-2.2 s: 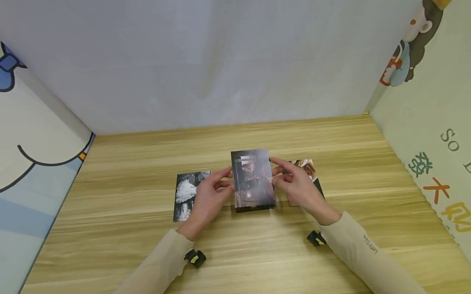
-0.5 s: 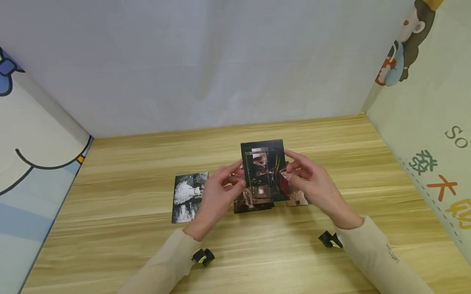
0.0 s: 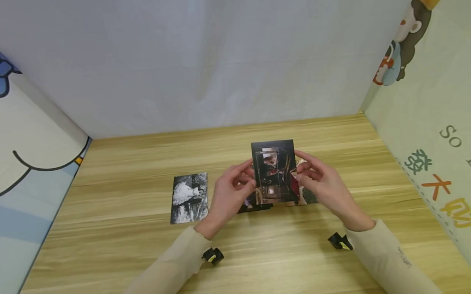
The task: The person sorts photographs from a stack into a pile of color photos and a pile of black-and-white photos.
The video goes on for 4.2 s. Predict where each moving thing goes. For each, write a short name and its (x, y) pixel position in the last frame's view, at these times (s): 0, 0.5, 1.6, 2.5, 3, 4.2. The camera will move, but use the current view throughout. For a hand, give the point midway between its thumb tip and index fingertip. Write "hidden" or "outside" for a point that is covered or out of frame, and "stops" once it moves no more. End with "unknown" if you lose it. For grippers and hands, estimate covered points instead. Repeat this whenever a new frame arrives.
dark color photo of an interior: (275, 171) (285, 170) (298, 170) (302, 170) (301, 172) (301, 178)
left hand: (250, 170) (259, 168) (271, 167) (275, 169) (275, 170) (275, 174)
right hand: (290, 164) (299, 162) (310, 162) (313, 163) (311, 164) (309, 169)

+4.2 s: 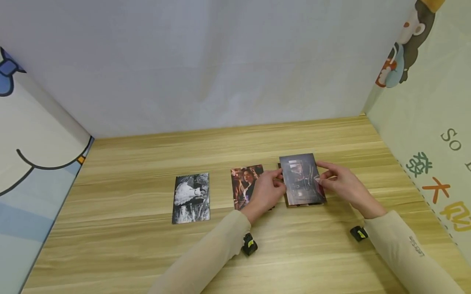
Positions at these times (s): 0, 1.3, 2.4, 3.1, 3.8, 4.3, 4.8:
left hand: (277, 175) (277, 178) (277, 178) (278, 177) (261, 170) (247, 170) (238, 175)
right hand: (310, 171) (309, 174) (309, 175) (309, 169) (298, 167) (290, 169) (280, 172)

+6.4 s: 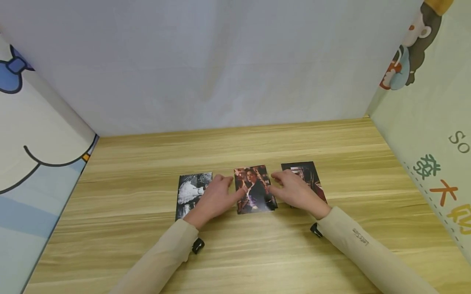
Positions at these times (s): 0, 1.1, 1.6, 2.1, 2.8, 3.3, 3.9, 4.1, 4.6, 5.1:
color portrait photo of a woman: (255, 189) (254, 188) (253, 183) (252, 179) (254, 176) (257, 177) (262, 176) (264, 178) (271, 180) (278, 181)
left hand: (235, 182) (237, 184) (238, 180) (234, 178) (232, 174) (233, 173) (237, 171) (239, 171) (243, 172) (250, 171)
right hand: (265, 178) (262, 180) (263, 175) (264, 173) (267, 171) (270, 170) (276, 169) (278, 169) (283, 169) (290, 169)

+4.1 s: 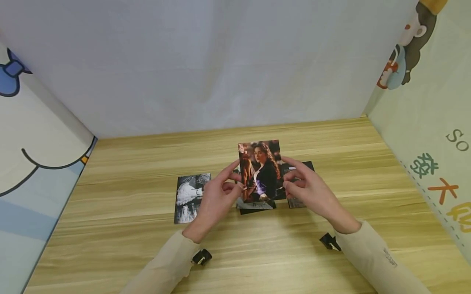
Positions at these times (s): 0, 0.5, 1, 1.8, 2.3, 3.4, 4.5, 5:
color portrait photo of a woman: (261, 171) (267, 170) (274, 170) (283, 170) (293, 170) (303, 170) (303, 173) (302, 175)
left hand: (238, 171) (242, 171) (249, 171) (258, 170) (266, 169) (276, 169) stops
right hand: (277, 168) (282, 168) (289, 168) (299, 167) (307, 167) (317, 166) stops

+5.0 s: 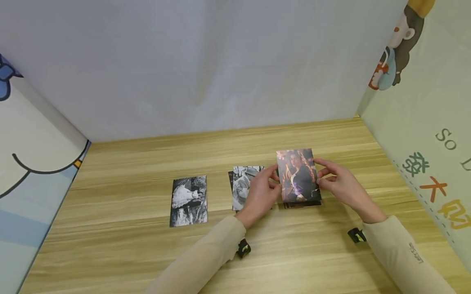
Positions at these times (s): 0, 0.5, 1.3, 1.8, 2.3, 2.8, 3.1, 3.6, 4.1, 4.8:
left hand: (273, 174) (274, 177) (275, 181) (276, 183) (276, 182) (276, 183) (277, 180) (278, 178) (273, 174) (254, 168)
right hand: (309, 168) (307, 171) (306, 174) (304, 175) (304, 176) (304, 176) (305, 175) (306, 171) (302, 169) (293, 170)

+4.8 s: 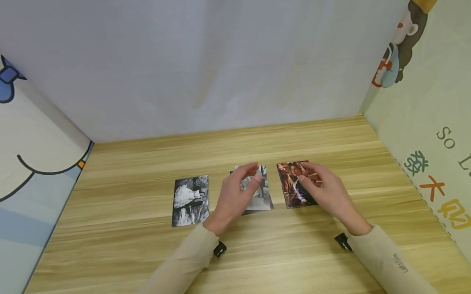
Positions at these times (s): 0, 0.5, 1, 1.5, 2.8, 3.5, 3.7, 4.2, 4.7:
black-and-white photo of a person in a hat: (256, 191) (256, 191) (256, 191) (256, 191) (256, 191) (245, 182) (244, 181) (242, 179) (242, 177)
left hand: (255, 168) (240, 170) (234, 177) (234, 181) (234, 184) (235, 184) (235, 184) stops
right hand: (295, 169) (284, 172) (276, 174) (267, 174) (262, 179) (260, 181) (262, 183) (260, 176) (261, 174)

